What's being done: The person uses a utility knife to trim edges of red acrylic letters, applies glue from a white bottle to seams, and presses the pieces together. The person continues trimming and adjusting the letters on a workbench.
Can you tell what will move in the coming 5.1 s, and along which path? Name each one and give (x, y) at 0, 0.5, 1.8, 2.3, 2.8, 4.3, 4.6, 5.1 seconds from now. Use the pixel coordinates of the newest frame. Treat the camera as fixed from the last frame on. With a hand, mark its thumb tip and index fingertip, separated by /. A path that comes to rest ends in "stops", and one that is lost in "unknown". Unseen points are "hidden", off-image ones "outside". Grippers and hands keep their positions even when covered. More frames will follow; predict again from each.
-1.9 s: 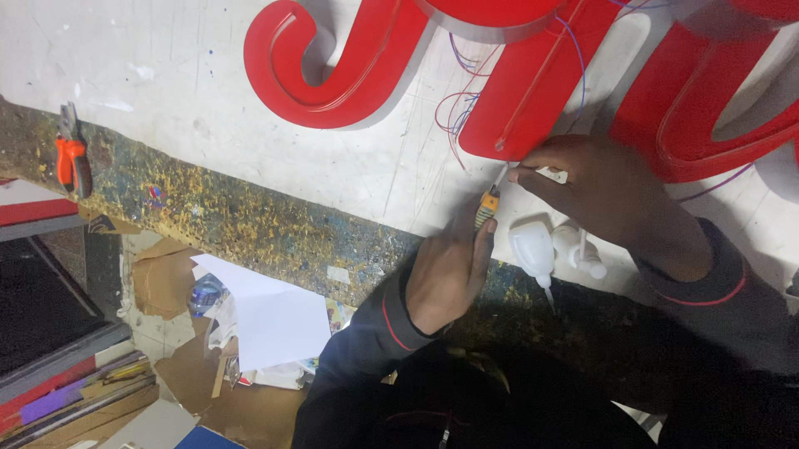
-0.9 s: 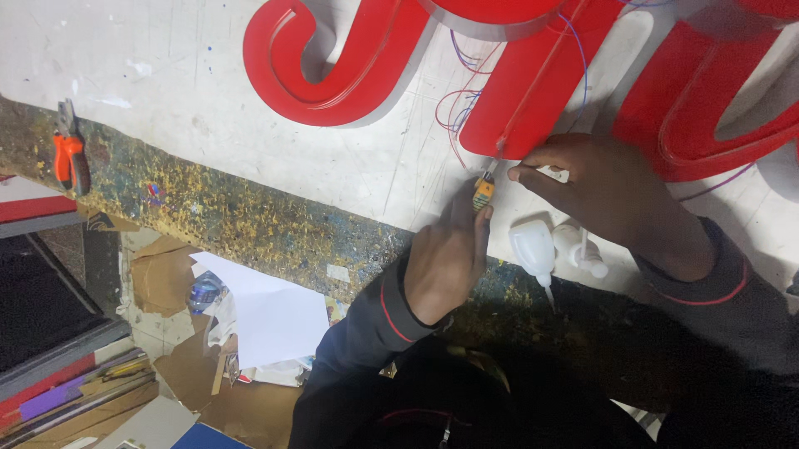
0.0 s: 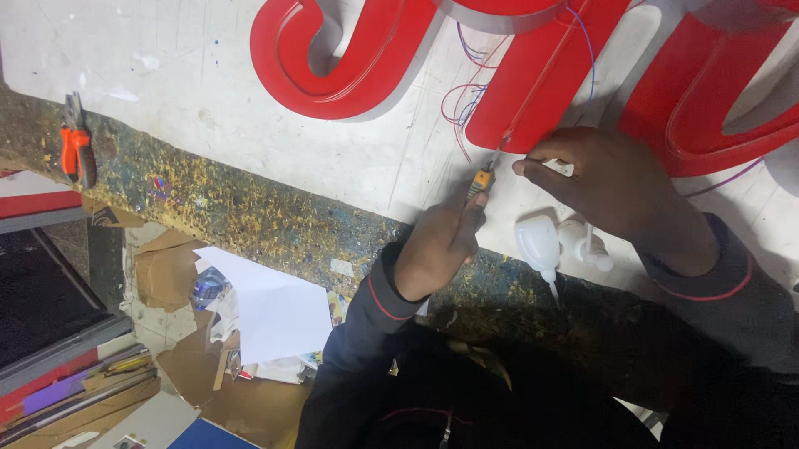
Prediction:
yellow utility knife: (478, 186) (481, 203) (483, 190) (481, 202) (505, 184) (572, 126) (564, 126) (578, 146)
left hand: (479, 201)/(490, 190) (485, 217)/(487, 178) (488, 204)/(487, 177) (487, 214)/(487, 182) (522, 194)/(502, 174) (529, 196)/(505, 142) (520, 199)/(511, 144) (501, 188)/(496, 188)
right hand: (521, 167)/(526, 174) (520, 169)/(532, 180) (521, 168)/(531, 177) (521, 170)/(526, 174) (520, 181)/(514, 170) (578, 139)/(567, 117) (568, 140)/(560, 116) (563, 163)/(562, 144)

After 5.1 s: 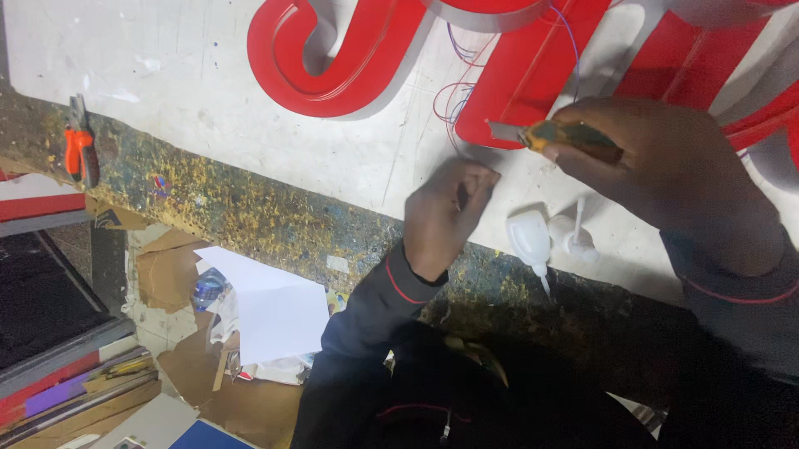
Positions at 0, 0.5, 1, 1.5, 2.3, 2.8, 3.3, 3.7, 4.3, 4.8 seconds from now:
yellow utility knife: (564, 137) (563, 164) (567, 152) (563, 140) (577, 123) (568, 135) stops
left hand: (491, 180)/(487, 180) (483, 170)/(490, 163) (469, 156)/(461, 159) (463, 155)/(469, 145) (481, 149)/(489, 131) (481, 139)/(475, 136) (487, 139)/(483, 136) (484, 138)/(480, 136) (473, 138)/(479, 136) (515, 187)/(486, 191)
right hand: (550, 153)/(550, 136) (560, 175)/(550, 148) (565, 157)/(582, 158) (542, 150)/(562, 141) (580, 106)/(606, 154) (563, 108)/(555, 124) (557, 104)/(566, 149) stops

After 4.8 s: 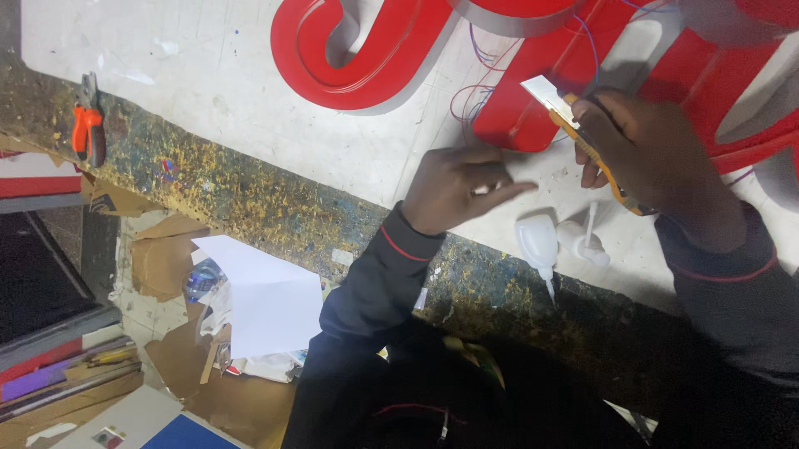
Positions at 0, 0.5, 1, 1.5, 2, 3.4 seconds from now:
left hand: (532, 188)/(501, 191) (504, 147)/(500, 149) (542, 175)/(553, 160) (506, 163)/(532, 165) (518, 155)/(507, 156) (489, 136)/(472, 168)
right hand: (578, 107)/(584, 153) (578, 101)/(585, 146) (591, 92)/(586, 139) stops

